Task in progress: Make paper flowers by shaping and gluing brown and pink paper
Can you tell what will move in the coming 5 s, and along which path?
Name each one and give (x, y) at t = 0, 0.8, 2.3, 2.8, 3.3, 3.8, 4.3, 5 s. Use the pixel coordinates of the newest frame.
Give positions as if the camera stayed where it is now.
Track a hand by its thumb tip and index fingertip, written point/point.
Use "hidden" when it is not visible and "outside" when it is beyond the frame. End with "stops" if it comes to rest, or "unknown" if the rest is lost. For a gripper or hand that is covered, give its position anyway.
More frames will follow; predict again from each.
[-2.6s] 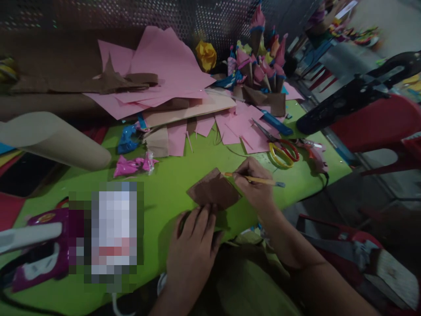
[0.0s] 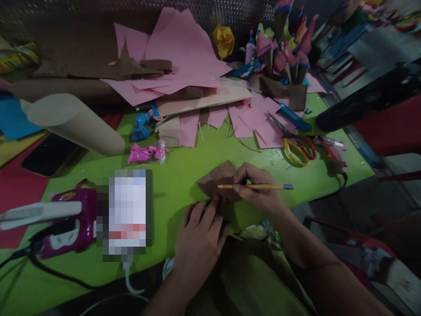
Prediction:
yellow pencil: (255, 186) (272, 174) (252, 197) (274, 186) (275, 188) (254, 200) (271, 192) (279, 187)
right hand: (234, 186)/(239, 189) (250, 169)/(255, 175) (232, 197)/(235, 200) (253, 179)/(258, 184) (254, 182)/(258, 187) (233, 201)/(237, 203) (249, 187)/(254, 191) (259, 180)/(263, 186)

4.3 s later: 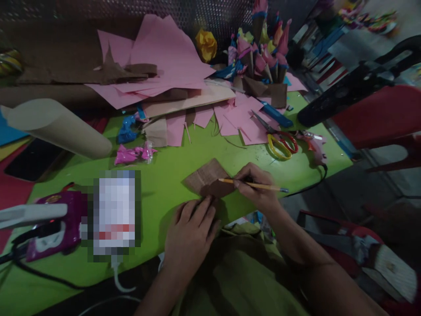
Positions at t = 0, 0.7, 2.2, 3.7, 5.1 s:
yellow pencil: (253, 185) (261, 181) (264, 185) (263, 186) (250, 195)
right hand: (234, 182)/(239, 186) (243, 175)/(247, 180) (246, 179)/(249, 184) (245, 182)/(251, 186) (230, 194)/(237, 198)

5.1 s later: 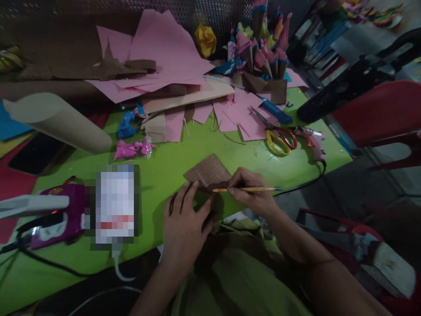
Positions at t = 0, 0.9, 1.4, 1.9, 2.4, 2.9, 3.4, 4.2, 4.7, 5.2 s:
yellow pencil: (247, 189) (266, 180) (255, 192) (250, 193) (264, 185) (265, 186) (253, 195) (272, 184) (243, 154) (231, 150)
small brown paper square: (209, 174) (209, 174) (209, 174) (209, 174) (209, 174) (209, 174) (209, 174) (209, 174) (211, 176) (204, 165)
left hand: (209, 211)/(212, 196) (211, 210)/(213, 195) (211, 213)/(213, 196) (210, 213)/(212, 199) (211, 211)/(211, 196) (206, 209)/(206, 191) (202, 208)/(205, 191) (207, 206)/(204, 191) (200, 178)/(189, 159) (196, 159)/(192, 143)
right hand: (227, 189)/(234, 193) (248, 176)/(253, 181) (237, 190)/(242, 194) (229, 191)/(236, 195) (246, 182)/(251, 185) (248, 183)/(253, 187) (234, 192)/(240, 196) (253, 180)/(258, 185) (238, 148)/(224, 142) (250, 137)/(238, 134)

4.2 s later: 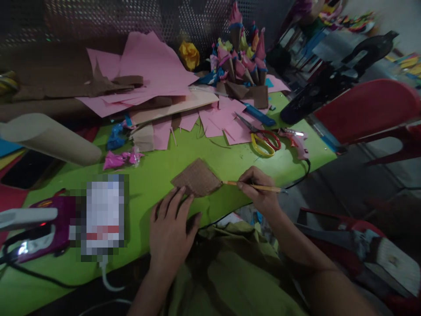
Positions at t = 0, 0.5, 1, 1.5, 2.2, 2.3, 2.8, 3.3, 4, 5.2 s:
yellow pencil: (254, 186) (226, 158) (214, 155) stops
small brown paper square: (197, 179) (199, 181) (190, 171) (200, 124) (194, 133) (194, 133) (193, 139) (195, 140) (194, 139) (197, 136)
left hand: (195, 212)/(193, 196) (188, 184)/(177, 166) (182, 167)/(178, 152) (188, 111)/(178, 116) (179, 120)/(174, 127) (181, 122)/(176, 125) (183, 124)/(181, 126) (185, 124)/(182, 126) (183, 122)/(180, 128) (191, 118)/(184, 122)
right hand: (238, 183)/(243, 188) (223, 153)/(210, 148) (232, 143)/(221, 140) (207, 114)/(206, 118) (206, 122)/(208, 128) (207, 121)/(209, 129) (209, 121)/(206, 130) (205, 129)/(208, 135) (207, 124)/(210, 133) (203, 136)/(195, 132)

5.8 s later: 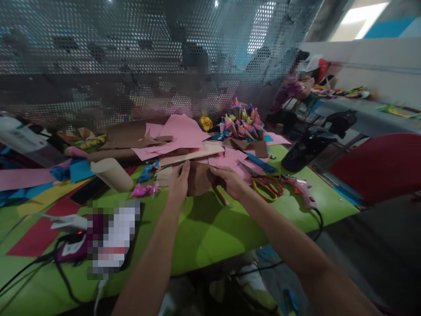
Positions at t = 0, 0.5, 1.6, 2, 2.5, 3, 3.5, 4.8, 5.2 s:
small brown paper square: (199, 178) (199, 164) (200, 170) (206, 175) (207, 177) (209, 176) (212, 179) (213, 167) (217, 165)
left hand: (189, 161)/(192, 167) (183, 157)/(200, 165) (203, 172)/(201, 168) (213, 178)/(211, 170) (212, 175)/(214, 172) (213, 174)/(217, 174) (213, 178)/(217, 181) (203, 167)/(203, 177) (207, 172)/(208, 173)
right hand: (209, 170)/(207, 175) (216, 169)/(206, 165) (205, 177)/(204, 176) (213, 178)/(205, 178) (212, 179)/(205, 179) (213, 178)/(208, 175) (207, 171)/(211, 175) (217, 162)/(219, 163) (220, 157)/(222, 160)

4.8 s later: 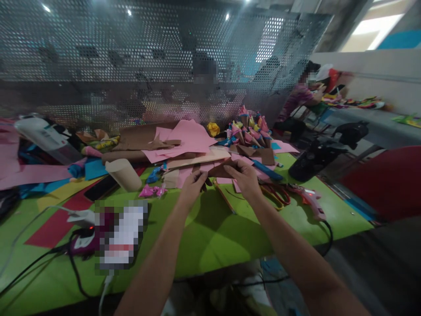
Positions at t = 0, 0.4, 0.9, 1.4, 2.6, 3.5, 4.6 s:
left hand: (210, 171)/(209, 181) (214, 176)/(214, 177) (215, 177)/(215, 177) (212, 179)/(212, 181) (214, 175)/(212, 185) (212, 173)/(211, 181) (216, 179)/(214, 177)
right hand: (224, 167)/(226, 168) (227, 162)/(229, 165) (229, 162)/(230, 165) (225, 164)/(228, 169) (223, 169)/(230, 173) (216, 173)/(221, 176) (224, 167)/(228, 167)

